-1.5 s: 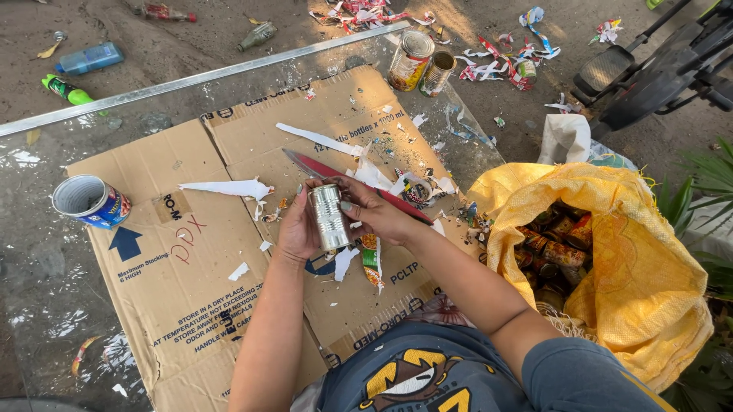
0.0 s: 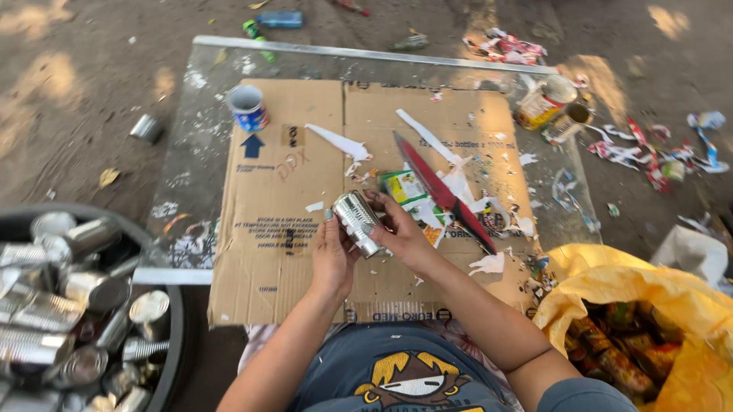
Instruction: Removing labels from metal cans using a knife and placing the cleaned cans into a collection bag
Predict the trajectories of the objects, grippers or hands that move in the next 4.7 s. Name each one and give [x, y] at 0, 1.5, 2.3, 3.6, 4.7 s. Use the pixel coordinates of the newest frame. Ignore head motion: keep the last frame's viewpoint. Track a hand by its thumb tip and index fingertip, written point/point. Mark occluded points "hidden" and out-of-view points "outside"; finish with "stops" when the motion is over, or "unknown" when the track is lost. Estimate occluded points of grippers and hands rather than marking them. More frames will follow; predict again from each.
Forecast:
left hand: [330, 214]/[341, 217] [312, 304]/[307, 276] [588, 350]/[585, 333] [592, 288]/[579, 269] [575, 294]/[567, 276]
right hand: [366, 230]/[368, 191] [377, 284]/[360, 267] [670, 345]/[654, 337] [561, 289]/[573, 280] [536, 311]/[536, 289]

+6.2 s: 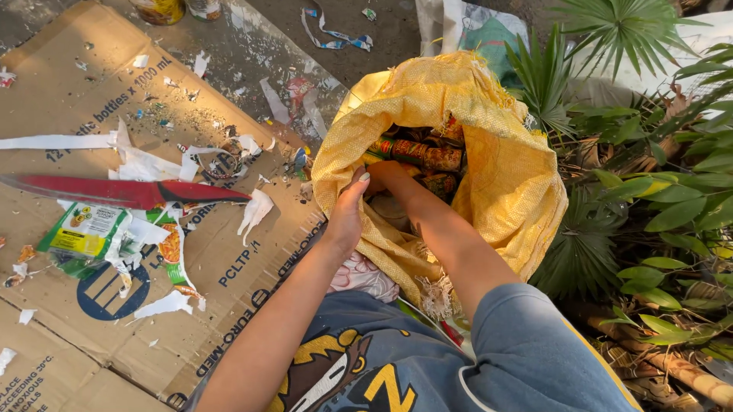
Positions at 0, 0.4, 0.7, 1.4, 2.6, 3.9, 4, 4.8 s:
green-labelled sardine can: hidden hidden hidden [413, 226] [49, 326] outside [9, 374] [32, 346]
red kitchen knife: [126, 191] [126, 191] [126, 191] [126, 191] [159, 173] [173, 240] [179, 193] [160, 113]
torn green and yellow label: [84, 232] [84, 232] [84, 232] [84, 232] [84, 232] [98, 209] [123, 153] [183, 83]
torn orange and green label strip: [173, 254] [173, 254] [173, 254] [173, 254] [173, 254] [185, 210] [193, 175] [236, 121]
long narrow white paper strip: [57, 142] [57, 142] [57, 142] [57, 142] [57, 142] [57, 142] [45, 140] [87, 89]
left hand: [371, 175]/[365, 161] [371, 176]/[369, 164] [380, 183]/[367, 170] [379, 196]/[363, 179] outside/[16, 306] outside outside outside
right hand: [370, 178]/[373, 167] [372, 184]/[376, 181] [419, 166]/[413, 161] [390, 227]/[384, 182] [222, 202]/[213, 170] [232, 256]/[209, 235] [233, 230]/[216, 202] [200, 158]/[198, 130]

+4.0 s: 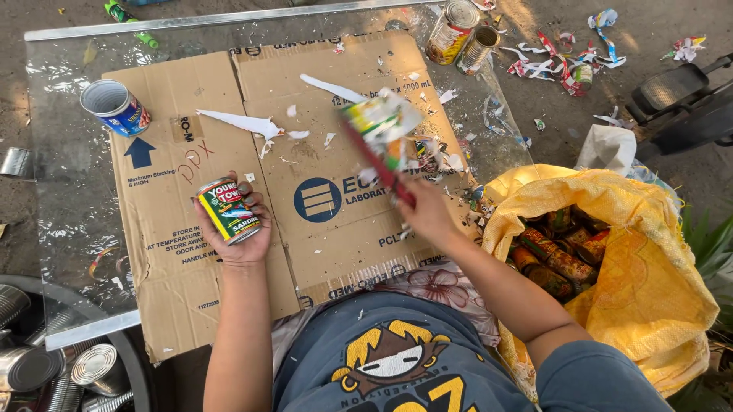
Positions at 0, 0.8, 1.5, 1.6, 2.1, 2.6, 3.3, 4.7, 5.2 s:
green-labelled sardine can: [229, 211] [247, 203] [322, 121] [327, 124] [324, 133] [332, 141] stops
red kitchen knife: [376, 160] [391, 104] [388, 125] stops
torn green and yellow label: [366, 117] [420, 93] [427, 92] stops
torn orange and green label strip: [395, 152] [437, 133] [444, 144] stops
long narrow white paper strip: [332, 88] [355, 72] [353, 82] stops
left hand: [192, 201]/[229, 173] [209, 188]/[246, 169] [301, 99]/[310, 89] [310, 107]/[313, 91] [311, 114]/[316, 102] [319, 120]/[327, 125] [342, 122]/[342, 121] [331, 119]/[336, 124] [327, 118]/[335, 123]
right hand: [396, 204]/[394, 179] [397, 146]/[405, 127] [330, 106]/[328, 88] [330, 113]/[330, 94] [336, 117]/[328, 105] [341, 119]/[337, 118] [345, 114]/[351, 127] [346, 121]/[349, 136] [344, 119]/[348, 136]

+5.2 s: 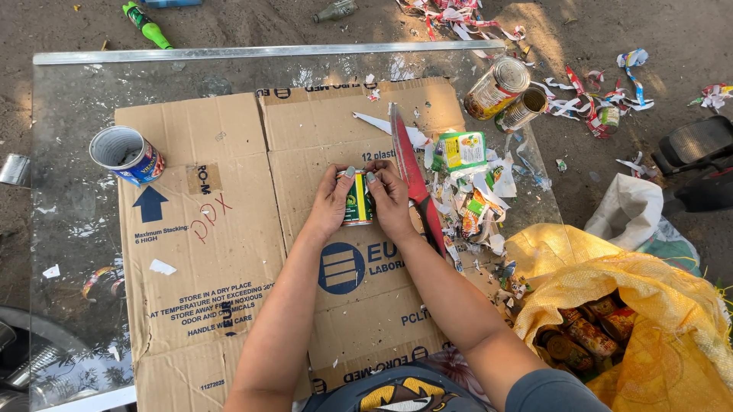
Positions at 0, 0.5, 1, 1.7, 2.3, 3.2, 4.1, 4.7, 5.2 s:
sardine label strip with white backing: hidden hidden hidden [376, 176] [383, 177] [385, 183] [391, 184] [396, 187] [399, 190]
left hand: [351, 171]/[357, 173] [369, 182]/[350, 164] [365, 180]/[355, 174] [352, 173]/[356, 174] [370, 193]/[358, 173] [371, 195]/[354, 162] [370, 195]/[349, 160] [380, 197]/[363, 178] [376, 193]/[363, 182]
right hand: [370, 176]/[372, 193] [380, 173]/[380, 190] [376, 170]/[375, 184] [390, 168]/[384, 182] [376, 171]/[371, 168] [374, 174]/[374, 180] stops

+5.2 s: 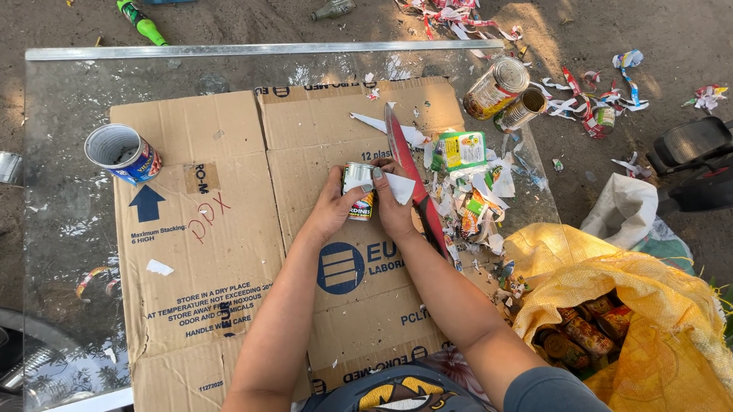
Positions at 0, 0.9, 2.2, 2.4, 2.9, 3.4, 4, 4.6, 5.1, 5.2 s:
sardine label strip with white backing: [399, 188] [401, 189] [402, 191] [405, 193] [403, 198] [407, 200] [411, 192] [413, 204] [405, 202] [414, 205]
left hand: [375, 191]/[363, 180] [376, 195]/[363, 184] [377, 195]/[362, 187] [375, 195]/[364, 186] [375, 196]/[365, 185] [371, 194]/[367, 180] [375, 201]/[366, 179] [377, 202]/[366, 183] stops

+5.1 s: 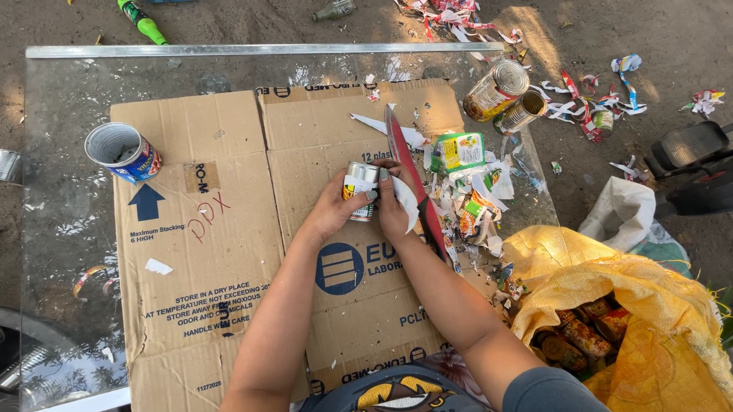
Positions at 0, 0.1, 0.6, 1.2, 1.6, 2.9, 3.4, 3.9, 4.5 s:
sardine label strip with white backing: [407, 203] [415, 206] [415, 194] [405, 205] [405, 208] [409, 209] [386, 224] [385, 221] [373, 225]

